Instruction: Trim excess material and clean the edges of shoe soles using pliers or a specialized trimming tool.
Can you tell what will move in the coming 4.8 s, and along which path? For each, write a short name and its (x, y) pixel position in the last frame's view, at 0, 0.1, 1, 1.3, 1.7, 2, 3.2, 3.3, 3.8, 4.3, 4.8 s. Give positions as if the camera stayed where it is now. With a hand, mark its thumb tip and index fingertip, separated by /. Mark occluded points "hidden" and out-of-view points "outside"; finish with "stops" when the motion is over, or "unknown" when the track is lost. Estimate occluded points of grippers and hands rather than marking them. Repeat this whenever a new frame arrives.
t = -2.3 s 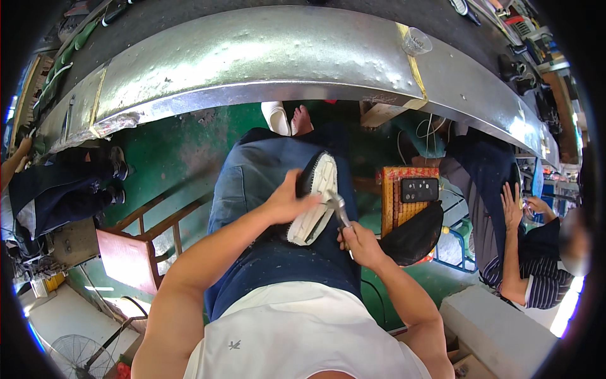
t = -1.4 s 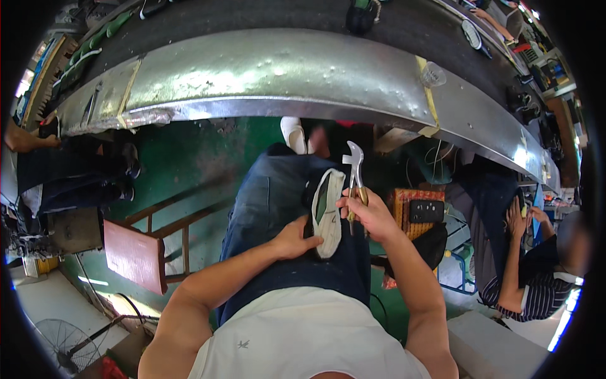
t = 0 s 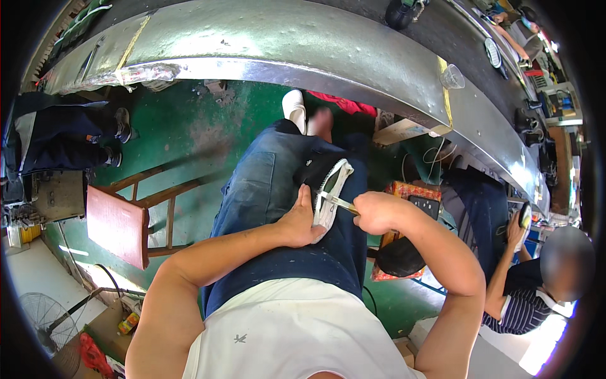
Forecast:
black ankle boot with white bottom: (325, 194) (324, 194) (315, 206) (322, 208) (321, 206) (321, 205) (319, 197) stops
metal lasting pliers: (343, 203) (343, 200) (330, 223) (342, 226) (345, 227) (352, 216) (330, 200) (331, 200) (335, 199) (336, 192) (337, 198)
left hand: (321, 230)/(302, 187) (320, 224)/(305, 185) (309, 198)/(299, 193) (323, 201)/(302, 191) (323, 199)/(302, 189) (320, 197)/(300, 189) (309, 203)/(297, 185) (307, 200)/(298, 183) (309, 202)/(296, 181) stops
right hand: (358, 220)/(367, 220) (361, 217)/(369, 217) (326, 239)/(335, 237) (343, 248)/(349, 250) (348, 250)/(342, 243) (356, 240)/(355, 234) (343, 212)/(351, 206) (339, 213)/(350, 207) (347, 216)/(351, 199) (348, 207)/(356, 197) (343, 212)/(351, 208)

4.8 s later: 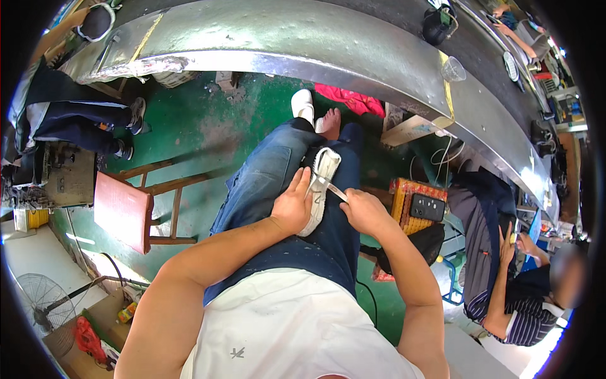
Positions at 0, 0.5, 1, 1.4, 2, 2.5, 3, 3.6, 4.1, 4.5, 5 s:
black ankle boot with white bottom: (319, 188) (319, 190) (313, 193) (313, 192) (318, 192) (315, 191) (322, 194) (316, 192) (317, 194) (303, 180) (308, 170)
metal lasting pliers: (336, 191) (342, 198) (349, 186) (328, 210) (333, 221) (324, 218) (334, 232) (334, 189) (334, 204) (324, 203) (314, 190)
left hand: (310, 194)/(304, 168) (311, 197)/(319, 174) (315, 175)/(321, 177) (316, 166)/(324, 178) (316, 200)/(328, 178) (317, 197)/(306, 166) (321, 206)/(302, 172) (317, 202)/(310, 192) (313, 226)/(302, 189) (280, 184)/(286, 165) (290, 162)/(297, 152)
right hand: (342, 206)/(350, 202) (350, 215)/(359, 215) (349, 204)/(356, 209) (338, 226)/(345, 215) (339, 234)/(348, 230) (344, 227)/(344, 221) (333, 245)/(349, 243) (337, 201)/(346, 210) (336, 216)/(341, 226) (325, 225)/(326, 221) (313, 212)/(311, 214)

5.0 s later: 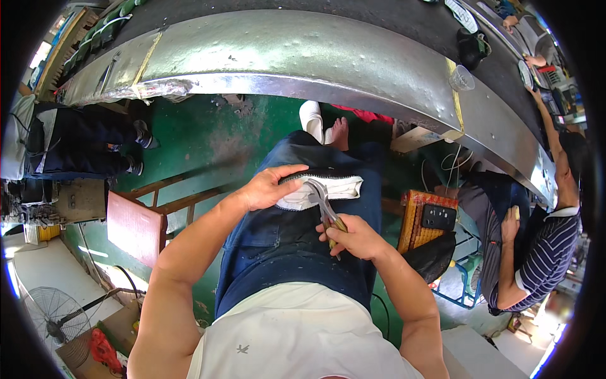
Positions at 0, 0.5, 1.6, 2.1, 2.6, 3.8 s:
black ankle boot with white bottom: (320, 189) (316, 192) (310, 194) (312, 192) (323, 192) (292, 192)
metal lasting pliers: (327, 210) (323, 219) (317, 209) (323, 217) (344, 247) (353, 250)
left hand: (301, 182)/(307, 170) (304, 184)/(298, 186) (296, 206)/(296, 190) (291, 216)/(300, 191) (308, 201)/(295, 195) (280, 212)/(284, 177)
right hand: (326, 230)/(324, 232) (324, 233)/(331, 230) (313, 218)/(319, 210) (319, 222)/(327, 218) (347, 257)/(360, 249) (302, 244)/(307, 173)

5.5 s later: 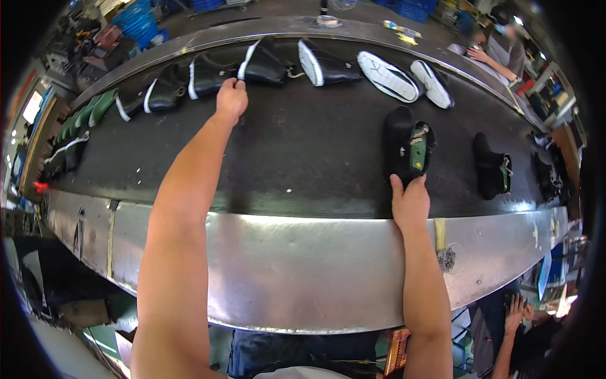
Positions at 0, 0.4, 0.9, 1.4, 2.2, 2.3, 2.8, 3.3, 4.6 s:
black ankle boot with white bottom: (407, 145) (418, 144) (422, 148) (418, 155) (427, 205) stops
metal lasting pliers: (344, 366) (344, 366) (344, 366) (344, 366) (327, 366) (333, 363) (349, 365) (302, 348) (293, 311)
black ankle boot with white bottom: (264, 64) (280, 67) (269, 142) (260, 281) (291, 372) (306, 369) (293, 359) outside outside
left hand: (241, 82)/(236, 81) (263, 72)/(260, 80) (226, 136)/(228, 142) (240, 307)/(206, 252) outside/(249, 365) outside/(279, 364) (316, 354)/(318, 335) (247, 374)/(239, 352) outside
right hand: (394, 177)/(424, 172) (396, 181)/(425, 171) (394, 176)/(422, 165) (398, 171)/(427, 163) outside outside outside outside (281, 367)/(268, 366)

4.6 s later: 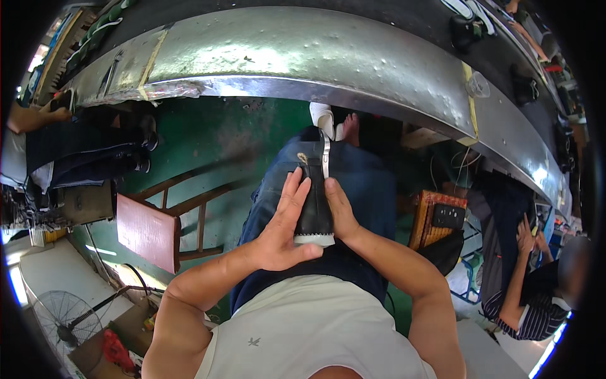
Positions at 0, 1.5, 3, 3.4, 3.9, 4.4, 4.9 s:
metal lasting pliers: (326, 161) (373, 229) (353, 217) (364, 203) (364, 202) (366, 202) (360, 174)
black ankle boot with white bottom: (312, 201) (354, 216) (348, 200) stops
left hand: (318, 248)/(308, 182) (346, 223)/(348, 200) (338, 195)/(340, 184) (345, 200)/(336, 174) (343, 196)/(338, 166) (347, 195)/(350, 169) (348, 198)/(349, 173)
right hand: (330, 178)/(310, 186) (380, 254)/(376, 243) (360, 233)/(366, 232) (377, 209)/(382, 206) (370, 217)/(367, 222) (376, 211)/(370, 221) (370, 182)/(375, 197)

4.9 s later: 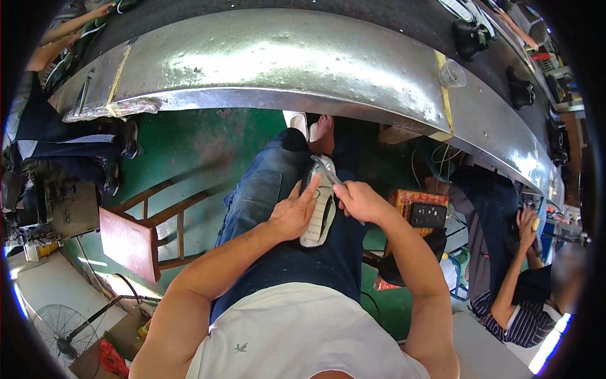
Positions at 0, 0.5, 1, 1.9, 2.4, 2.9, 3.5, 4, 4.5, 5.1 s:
metal lasting pliers: (330, 176) (332, 205) (342, 217) (344, 241) (339, 236) (325, 233) (331, 230) (341, 221) (334, 200) (329, 232)
black ankle boot with white bottom: (317, 202) (319, 201) (319, 200) (319, 212) (321, 212) (307, 214) (313, 211) stops
left hand: (313, 203)/(314, 177) (319, 212)/(298, 178) (319, 203)/(300, 175) (317, 241)/(297, 205) (317, 245)/(294, 199) (291, 210)/(297, 203) (299, 212)/(293, 195) (308, 226)/(311, 199) (310, 226)/(321, 205) (306, 235)/(292, 201)
right hand: (335, 185)/(343, 200) (336, 217)/(346, 218) (342, 235)/(345, 236) (354, 259)/(354, 238) (360, 257)/(354, 233) (334, 250)/(340, 243) (340, 247)/(345, 224) (348, 236)/(352, 231) (338, 212)/(345, 215) (332, 244)/(342, 245)

